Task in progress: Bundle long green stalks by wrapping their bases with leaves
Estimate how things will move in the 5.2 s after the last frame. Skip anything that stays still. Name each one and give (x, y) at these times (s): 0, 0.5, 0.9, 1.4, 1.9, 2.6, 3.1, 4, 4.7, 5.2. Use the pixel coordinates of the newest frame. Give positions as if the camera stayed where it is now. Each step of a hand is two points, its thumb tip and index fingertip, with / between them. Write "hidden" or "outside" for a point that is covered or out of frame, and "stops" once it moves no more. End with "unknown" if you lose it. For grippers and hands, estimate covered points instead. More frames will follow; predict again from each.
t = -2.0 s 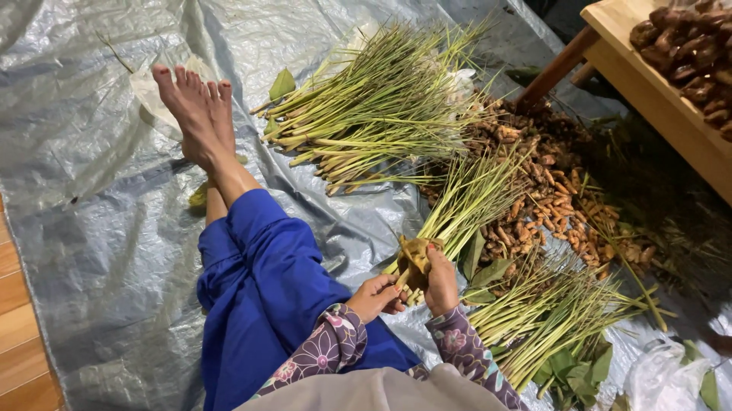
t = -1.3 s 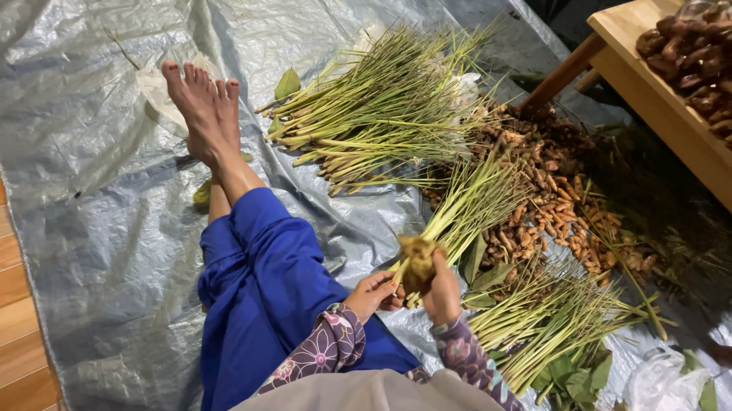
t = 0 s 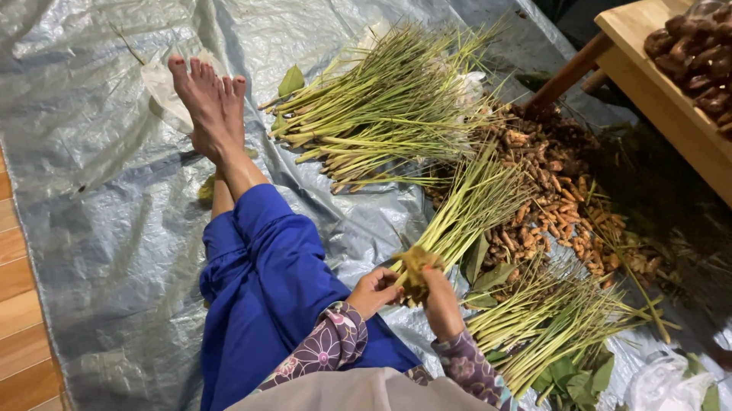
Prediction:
yellow-brown cloth rag: (416, 268) (413, 267) (415, 266) (416, 265) (434, 252) (422, 258) (437, 249) (452, 236) (416, 267) (405, 270)
lemongrass stalk: (444, 218) (453, 221) (449, 223) (446, 230) (451, 229) (452, 226) (449, 233) (456, 234) (445, 234) (441, 231)
left hand: (402, 289)/(400, 277) (408, 293)/(406, 280) (408, 294)/(411, 284) (410, 296)/(411, 282) (408, 300)/(410, 285) (407, 295)/(408, 282) (407, 303)/(412, 295) (406, 302)/(408, 293) (405, 298)/(407, 292) (404, 295)/(405, 291)
right hand: (424, 266)/(417, 269) (416, 266)/(414, 262) (412, 267)/(414, 260) (417, 258)/(412, 260) (444, 245)/(432, 249) (426, 257)/(423, 256) (445, 252)/(439, 249) (459, 237)/(454, 234) (419, 264)/(413, 263) (412, 271)/(404, 271)

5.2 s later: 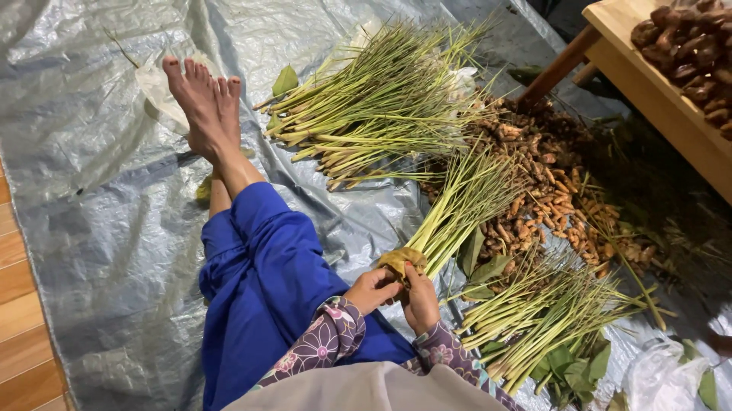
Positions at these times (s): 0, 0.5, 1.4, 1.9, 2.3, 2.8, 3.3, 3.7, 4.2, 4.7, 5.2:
yellow-brown cloth rag: (401, 263) (416, 255) (469, 229) (417, 259) (400, 270) (405, 274) (408, 272) (411, 270) (417, 272) (415, 277) (421, 268)
lemongrass stalk: (436, 223) (439, 228) (464, 232) (446, 225) (434, 218) (434, 212) (438, 206) (437, 202) (450, 207) (451, 205) (463, 200)
left hand: (401, 286)/(401, 283) (402, 292)/(404, 284) (405, 302)/(407, 292) (402, 294)/(402, 285) (401, 289)/(402, 281) (401, 295)/(406, 283) (407, 295)/(410, 284) (407, 298)/(408, 288) (414, 304)/(414, 289) stops
right hand: (408, 263)/(401, 263) (423, 250)/(415, 253) (482, 226)/(473, 224) (418, 253)/(410, 259) (402, 275)/(395, 273) (405, 284)/(400, 282) (410, 277)/(405, 283) (413, 273)/(409, 280) (420, 275)/(413, 280) (415, 282)/(412, 288) (419, 268)/(417, 277)

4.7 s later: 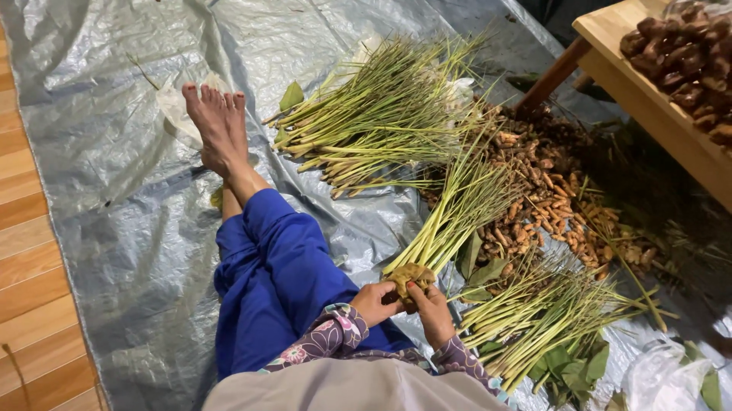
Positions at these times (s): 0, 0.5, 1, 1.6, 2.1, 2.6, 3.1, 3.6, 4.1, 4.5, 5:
yellow-brown cloth rag: (411, 280) (416, 271) (428, 257) (429, 256) (423, 253) (443, 238) (454, 230) (411, 267) (415, 263) (445, 233) (458, 212)
lemongrass stalk: (443, 211) (455, 207) (466, 211) (464, 214) (450, 220) (459, 222) (462, 220) (446, 216) (445, 223) (453, 223) (454, 221)
right hand: (410, 284)/(407, 290) (414, 271)/(412, 279) (425, 257)/(424, 264) (424, 258)/(423, 268) (422, 254)/(418, 264) (445, 243)/(438, 244) (455, 234)/(447, 235) (413, 274)/(397, 284) (416, 264)/(410, 271) (444, 238)/(438, 242) (458, 220)/(450, 220)

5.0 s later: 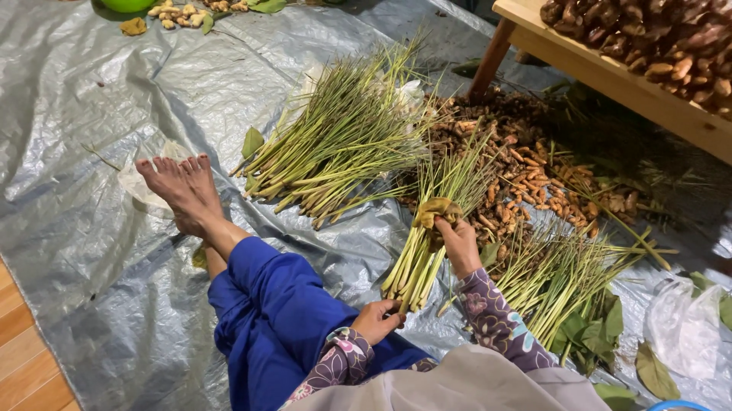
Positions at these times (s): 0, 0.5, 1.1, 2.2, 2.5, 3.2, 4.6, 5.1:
yellow-brown cloth rag: (437, 213) (441, 198) (473, 185) (400, 292) (406, 292) (410, 274) (437, 235) (399, 295)
lemongrass stalk: (436, 223) (436, 222) (438, 223) (424, 233) (427, 233) (422, 239) (416, 238) (420, 225)
left hand: (403, 316)/(409, 309) (401, 316)/(408, 311) (399, 313)/(404, 310) (391, 295)/(396, 283) (396, 305)/(403, 290) (397, 308)/(406, 298) stops
right hand: (439, 220)/(432, 223) (445, 203)/(438, 206) (480, 188)/(471, 188) (395, 292)/(391, 289) (403, 287)/(403, 281) (415, 261)/(407, 272) (451, 223)/(432, 229) (394, 298)/(390, 307)

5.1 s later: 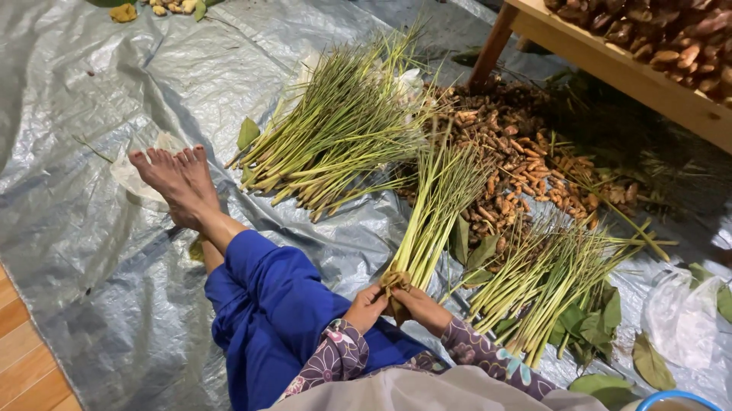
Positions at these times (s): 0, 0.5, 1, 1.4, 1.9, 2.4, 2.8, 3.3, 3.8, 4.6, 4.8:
yellow-brown cloth rag: (397, 288) (395, 284) (408, 259) (424, 242) (442, 223) (399, 291) (399, 290) (407, 272) (427, 245) (446, 234) (417, 272)
lemongrass stalk: (419, 217) (419, 217) (429, 219) (432, 227) (431, 228) (417, 218) (432, 217) (430, 225) (436, 226) (431, 228) (427, 225)
right hand: (392, 291)/(388, 299) (389, 285)/(389, 293) (401, 253)/(398, 259) (423, 236)/(415, 237) (448, 218)/(434, 219) (396, 298)/(388, 301) (395, 290)/(394, 296) (402, 264)/(399, 272) (424, 243)/(417, 245) (444, 222)/(440, 231) (401, 264)/(403, 276)

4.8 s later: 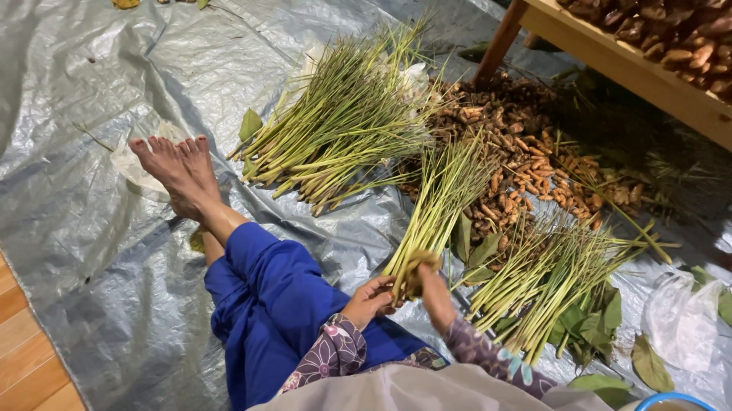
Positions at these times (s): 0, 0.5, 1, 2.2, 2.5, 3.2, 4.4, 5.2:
yellow-brown cloth rag: (421, 268) (401, 281) (418, 254) (450, 235) (409, 282) (419, 260) (416, 279) (426, 255)
lemongrass stalk: (431, 220) (436, 218) (437, 221) (432, 223) (419, 215) (436, 222) (421, 254) (422, 260)
left hand: (395, 294)/(395, 279) (395, 298)/(399, 288) (399, 306)/(401, 288) (396, 300)/(401, 286) (390, 292)/(397, 280) (398, 304)/(403, 291) (401, 293)/(401, 286) (402, 303)/(405, 293)
right hand: (404, 259)/(406, 272) (397, 284)/(393, 286) (415, 248)/(411, 250) (455, 231)/(452, 235) (410, 284)/(399, 290) (411, 255)/(406, 258) (400, 272)/(411, 270) (433, 241)/(425, 244)

